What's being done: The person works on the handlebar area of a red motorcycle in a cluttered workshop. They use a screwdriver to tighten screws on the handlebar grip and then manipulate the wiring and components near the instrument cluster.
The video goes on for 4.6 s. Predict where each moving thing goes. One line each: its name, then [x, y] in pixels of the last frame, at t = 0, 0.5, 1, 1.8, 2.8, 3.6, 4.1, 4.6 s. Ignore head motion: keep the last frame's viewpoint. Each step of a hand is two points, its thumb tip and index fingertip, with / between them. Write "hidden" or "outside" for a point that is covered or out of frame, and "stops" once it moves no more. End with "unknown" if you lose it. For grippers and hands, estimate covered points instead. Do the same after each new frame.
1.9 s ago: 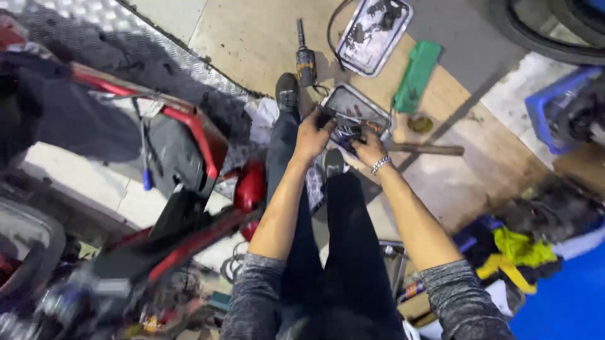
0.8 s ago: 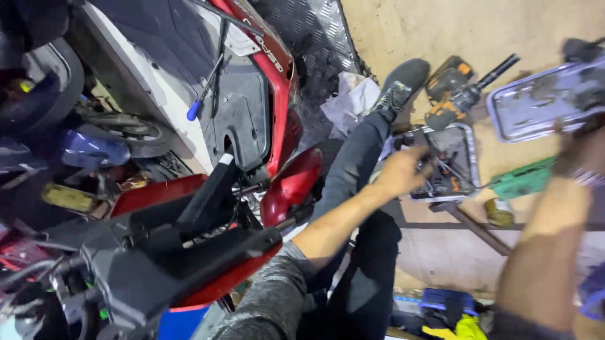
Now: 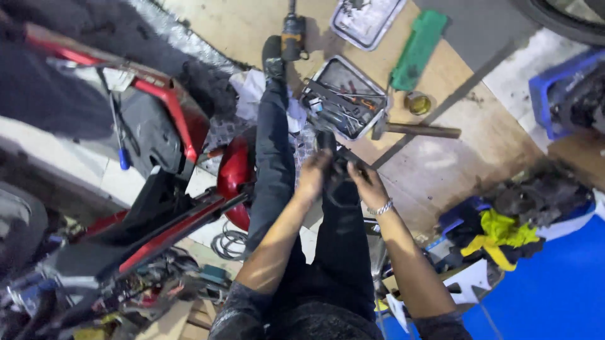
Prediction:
black switch housing half with cable: [346, 172] [428, 60] [433, 21] [438, 34] [428, 36] [423, 40] stops
black switch housing half with silver trim: hidden hidden hidden [387, 6] [338, 22] [336, 39] [353, 24] [365, 33]
left hand: [329, 153]/[334, 156] [341, 83]/[336, 86] outside [382, 3]/[384, 12] [344, 18]/[338, 17] [341, 34]/[335, 36] [358, 20]/[355, 19] [373, 26]/[368, 33]
right hand: [346, 162]/[344, 167] [417, 75]/[404, 81] [429, 22]/[424, 32] [436, 33]/[427, 43] [437, 32]/[423, 43] [432, 37]/[418, 48] stops

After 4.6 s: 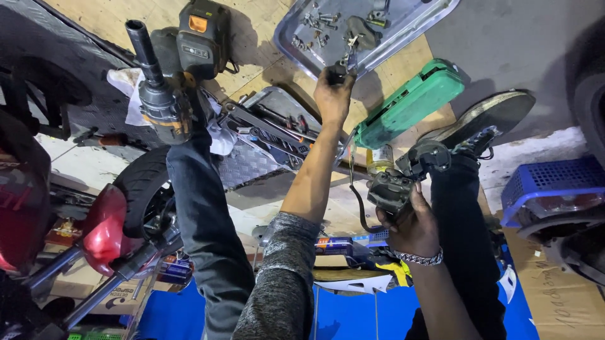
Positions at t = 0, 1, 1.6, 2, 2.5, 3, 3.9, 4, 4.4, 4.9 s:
black switch housing half with cable: [404, 180] [401, 184] [406, 194] [413, 196] [425, 211] outside outside outside outside outside
black switch housing half with silver trim: [337, 74] [318, 30] [331, 35] [328, 30] [317, 107] outside outside outside outside outside
left hand: [354, 69]/[344, 71] [319, 45]/[322, 22] [330, 57]/[335, 32] [337, 45]/[337, 31] [335, 112]/[329, 101] outside outside outside outside outside
right hand: [416, 187]/[388, 184] [415, 195]/[394, 186] [423, 197]/[398, 188] [435, 194]/[388, 192] [446, 205]/[409, 199] outside outside outside outside outside

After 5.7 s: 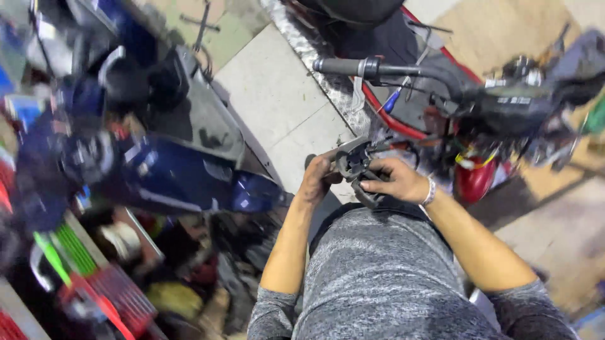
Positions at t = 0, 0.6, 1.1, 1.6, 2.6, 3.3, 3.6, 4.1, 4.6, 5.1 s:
black switch housing half with cable: [364, 175] [369, 175] [377, 194] [343, 189] [357, 130] [394, 110] [394, 89] [395, 86] [399, 86] [398, 89]
black switch housing half with silver trim: [333, 162] [361, 131] [346, 142] [334, 78] [394, 42] [399, 66] [398, 68] [400, 65] [402, 66] [399, 70]
left hand: [329, 160]/[347, 154] [365, 129]/[363, 137] [338, 143]/[348, 137] [343, 71]/[326, 83] [394, 39]/[403, 40] [397, 65]/[409, 64] [396, 65]/[410, 64] [396, 67]/[413, 64] [395, 72]/[413, 65] [385, 95]/[409, 64]
right hand: [358, 187]/[364, 183] [380, 179]/[375, 151] [383, 185]/[363, 184] [369, 192]/[344, 181] [360, 143]/[374, 127] [383, 109]/[408, 113] [388, 83]/[414, 90] [389, 81]/[406, 91] [389, 80]/[410, 89] [394, 90]/[412, 92]

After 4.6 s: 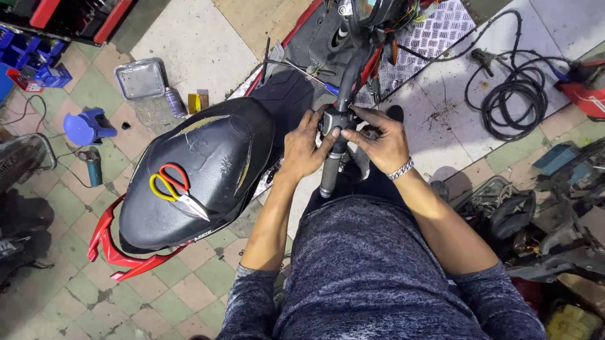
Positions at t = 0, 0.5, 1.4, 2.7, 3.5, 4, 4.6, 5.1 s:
black switch housing half with cable: [348, 122] [351, 121] [363, 123] [362, 108] [350, 125] [339, 127] hidden hidden
left hand: [336, 130]/[326, 108] [359, 137]/[325, 112] [334, 132]/[322, 118] [357, 133]/[327, 109] [355, 128]/[325, 111] [344, 130]/[324, 119] [336, 135]/[324, 124] [334, 135]/[326, 126]
right hand: [343, 133]/[351, 108] [351, 126]/[353, 105] [368, 122]/[367, 113] [358, 107]/[361, 98] [366, 87]/[369, 74] [327, 125]/[320, 113] [327, 137]/[326, 134] [326, 136]/[325, 134]

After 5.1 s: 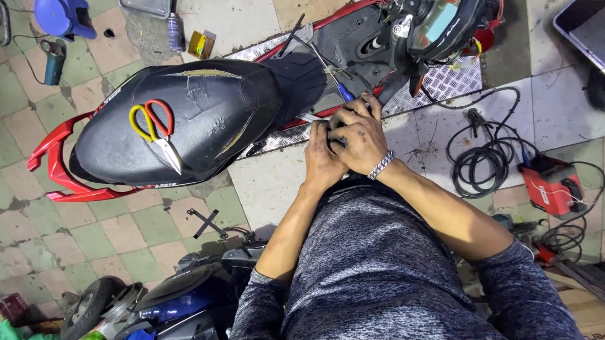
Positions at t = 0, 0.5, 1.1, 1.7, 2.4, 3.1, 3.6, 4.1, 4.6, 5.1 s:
black switch housing half with silver trim: [333, 134] [346, 137] [344, 135] [347, 132] [347, 135] [347, 136] [346, 135] [347, 135] [346, 143] [343, 138]
blue-handled screwdriver: [335, 78] [335, 78] [335, 78] [335, 78] [335, 78] [335, 78] [335, 78] [335, 78] [335, 78] [416, 170]
left hand: [340, 146]/[336, 134] [358, 156]/[334, 126] [363, 152]/[336, 123] [362, 152]/[339, 122] [361, 153]/[340, 121] [362, 153]/[341, 122] [360, 151]/[340, 120] [363, 147]/[342, 120] [362, 153]/[340, 123] [363, 151]/[338, 125]
right hand: [331, 143]/[332, 141] [363, 123]/[366, 113] [386, 134]/[384, 129] [373, 134]/[374, 130] [371, 129]/[369, 134] [362, 134]/[368, 133] [374, 128]/[373, 130] [384, 124]/[381, 125] [350, 114]/[352, 109] [420, 176]/[417, 167]

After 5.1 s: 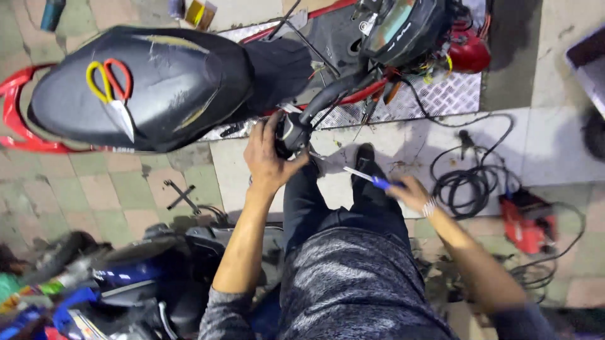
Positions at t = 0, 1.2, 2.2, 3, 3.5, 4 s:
blue-handled screwdriver: [373, 179] [367, 176] [374, 175] [362, 174] [340, 168] [334, 167]
left hand: [306, 147]/[280, 115] [320, 136]/[282, 115] [315, 132]/[277, 111] stops
right hand: [384, 187]/[384, 178] [388, 193]/[385, 183] [399, 178]/[395, 180] [371, 181]/[370, 172] [353, 157]/[358, 160] [351, 156]/[355, 157]

